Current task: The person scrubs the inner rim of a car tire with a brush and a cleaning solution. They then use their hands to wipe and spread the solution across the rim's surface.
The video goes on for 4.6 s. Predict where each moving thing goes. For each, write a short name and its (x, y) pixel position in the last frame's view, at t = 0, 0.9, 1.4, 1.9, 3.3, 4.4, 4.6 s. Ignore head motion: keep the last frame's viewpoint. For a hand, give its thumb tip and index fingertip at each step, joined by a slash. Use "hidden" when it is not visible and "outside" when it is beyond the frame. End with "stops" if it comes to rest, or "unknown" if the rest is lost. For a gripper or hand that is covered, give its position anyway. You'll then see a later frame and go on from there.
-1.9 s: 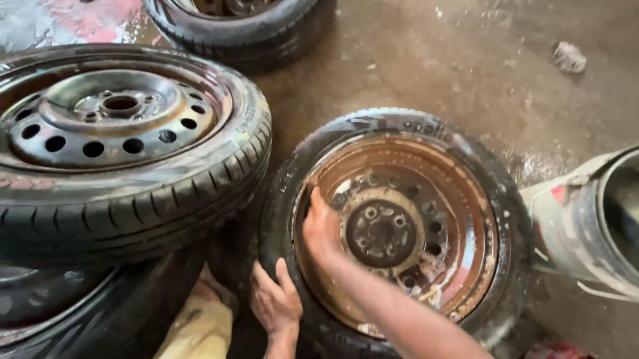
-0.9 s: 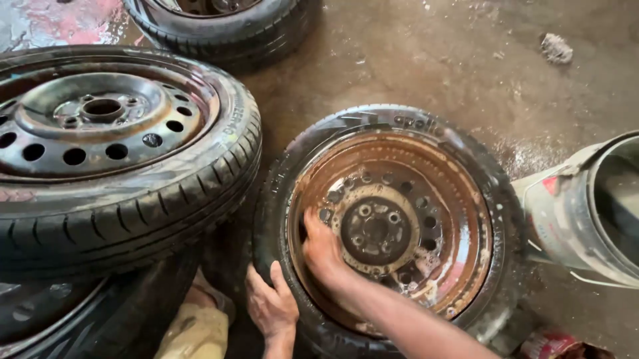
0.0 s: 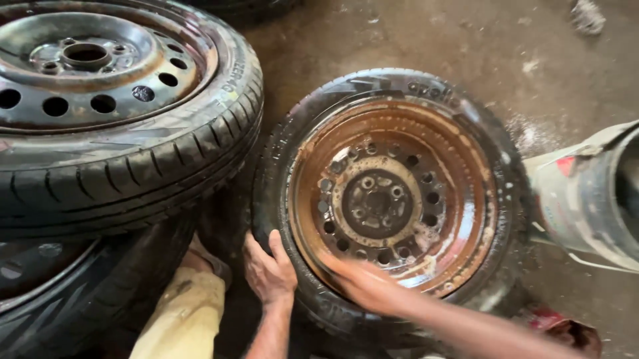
small dark piece of sandpaper: (326, 261) (353, 274) (368, 281) (386, 284) hidden hidden (418, 268)
left hand: (274, 233)/(249, 230) (280, 230)/(254, 230) (284, 229)/(258, 230) stops
right hand: (350, 266)/(327, 248) (395, 299)/(383, 286) (388, 284)/(370, 270) (412, 282)/(405, 276) (460, 274)/(445, 263) (446, 256)/(431, 256) (438, 258)/(420, 257)

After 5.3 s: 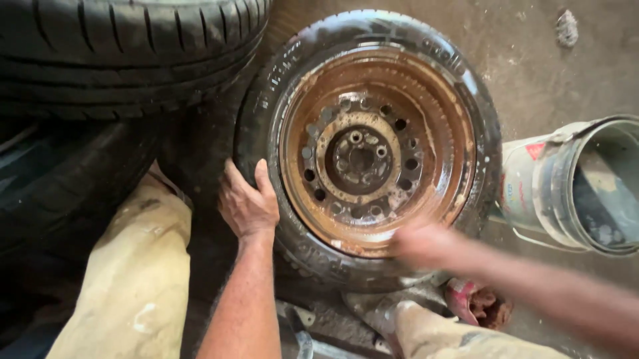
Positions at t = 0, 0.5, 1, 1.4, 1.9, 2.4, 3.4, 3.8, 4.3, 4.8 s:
small dark piece of sandpaper: (371, 244) (365, 246) (330, 237) (312, 229) hidden hidden hidden hidden hidden hidden
left hand: (262, 162)/(228, 159) (262, 162)/(227, 158) (262, 165)/(229, 159) (262, 168)/(232, 161) (258, 177)/(228, 170) (259, 167)/(228, 159) (408, 254)/(428, 243) (460, 209)/(472, 181) (460, 188)/(465, 159) (444, 201)/(463, 179)
right hand: (388, 240)/(376, 239) (357, 245)/(331, 231) (335, 243)/(306, 217) (331, 231)/(306, 207) (305, 155)/(313, 119) (320, 184)/(306, 154) (506, 190)/(496, 195) (514, 190)/(499, 195) (534, 152)/(562, 122) (538, 147)/(563, 121)

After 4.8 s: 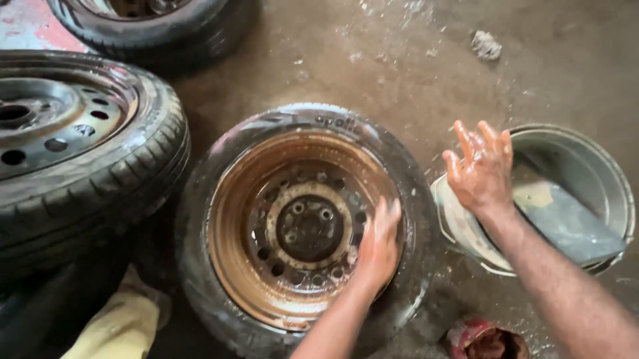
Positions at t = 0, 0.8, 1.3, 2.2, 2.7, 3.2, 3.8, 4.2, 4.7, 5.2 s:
small dark piece of sandpaper: hidden hidden hidden hidden hidden hidden (367, 290) (383, 208) hidden hidden
left hand: (382, 234)/(391, 208) (390, 223)/(379, 198) (380, 205)/(365, 181) (374, 187)/(356, 169) (373, 253)/(381, 235) (371, 265)/(375, 248) (349, 304)/(367, 286) (377, 235)/(393, 204) (379, 202)/(376, 170) (382, 221)/(379, 184)
right hand: (446, 157)/(458, 125) (446, 163)/(455, 133) (444, 165)/(453, 133) (447, 167)/(455, 136) (446, 157)/(452, 126) (444, 159)/(449, 129) (445, 158)/(452, 127) (444, 158)/(451, 126) (446, 160)/(455, 128) (442, 164)/(448, 134)

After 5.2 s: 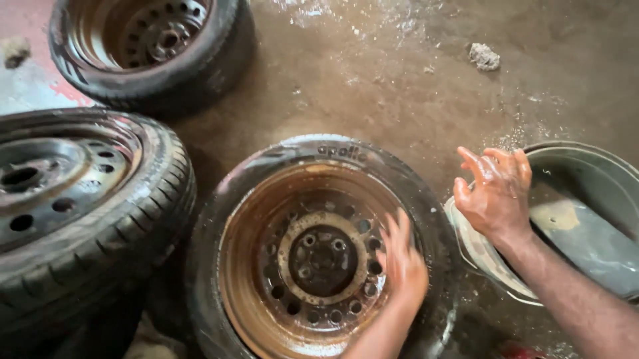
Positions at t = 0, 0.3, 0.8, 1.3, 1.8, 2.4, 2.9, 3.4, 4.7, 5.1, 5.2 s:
small dark piece of sandpaper: hidden hidden hidden hidden (365, 204) (396, 237) (406, 271) hidden hidden hidden hidden
left hand: (401, 245)/(394, 207) (391, 227)/(375, 200) (384, 211)/(365, 190) (367, 195)/(342, 184) (376, 226)/(364, 200) (373, 245)/(366, 217) (371, 264)/(372, 231) (371, 286)/(377, 255) (334, 351)/(359, 339) outside/(340, 343) (364, 341)/(391, 312)
right hand: (457, 183)/(459, 153) (455, 185)/(457, 154) (457, 188)/(459, 157) (458, 187)/(457, 159) (459, 187)/(457, 159) (457, 185)/(457, 159) (459, 182)/(458, 155) (458, 183)/(457, 155) (470, 181)/(467, 157) stops

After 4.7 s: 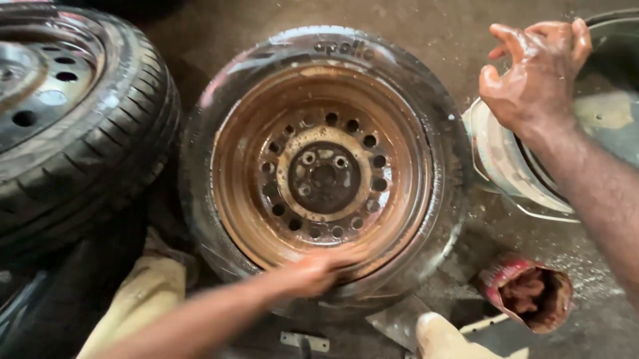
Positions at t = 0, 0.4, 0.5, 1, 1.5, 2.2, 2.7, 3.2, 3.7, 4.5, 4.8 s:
small dark piece of sandpaper: hidden hidden hidden (355, 255) (417, 196) (614, 111) (334, 91) (288, 86) (280, 91) (312, 88) (323, 86)
left hand: (332, 266)/(357, 254) (305, 276)/(338, 259) (363, 256)/(391, 228) (339, 258)/(356, 242) (391, 183)/(396, 170) (249, 172)/(198, 155) (248, 174)/(194, 154) (250, 174)/(195, 152) (251, 172)/(193, 151) (249, 169)/(189, 150) (254, 169)/(195, 149)
right hand: (496, 75)/(496, 43) (495, 73)/(497, 38) (494, 75)/(498, 39) (493, 65)/(498, 33) (445, 184)/(433, 157) (589, 94)/(572, 100) (379, 90)/(350, 76) (325, 91)/(289, 86) (316, 92)/(281, 87) (350, 95)/(319, 73) (347, 101)/(314, 88)

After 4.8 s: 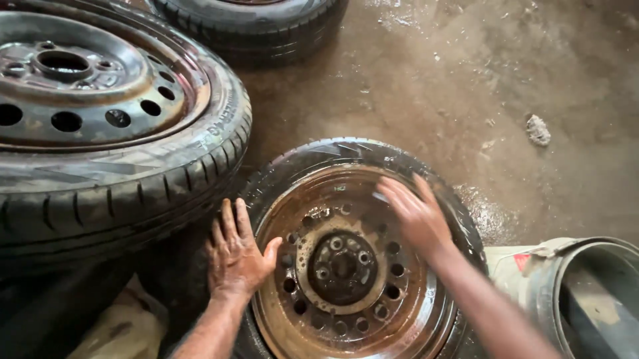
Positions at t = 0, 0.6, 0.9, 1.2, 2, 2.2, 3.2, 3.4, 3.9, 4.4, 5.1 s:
small dark piece of sandpaper: (382, 195) (376, 166) (371, 169) (366, 171) hidden hidden (395, 175) (384, 179) (346, 175) (336, 191) (293, 231)
left hand: (282, 238)/(237, 197) (283, 240)/(237, 197) (283, 237)/(234, 196) (284, 238)/(238, 196) (282, 237)/(235, 193) (283, 234)/(234, 192) (283, 231)/(237, 192) (282, 229)/(239, 193) (277, 224)/(245, 192) stops
right hand: (397, 216)/(376, 194) (387, 183)/(387, 166) (408, 204)/(419, 190) (376, 187)/(378, 176) (354, 183)/(352, 171) (384, 185)/(391, 173) (394, 181)/(397, 168) (381, 176)/(379, 170) (337, 190)/(329, 178) (330, 199)/(320, 181) (312, 223)/(306, 209)

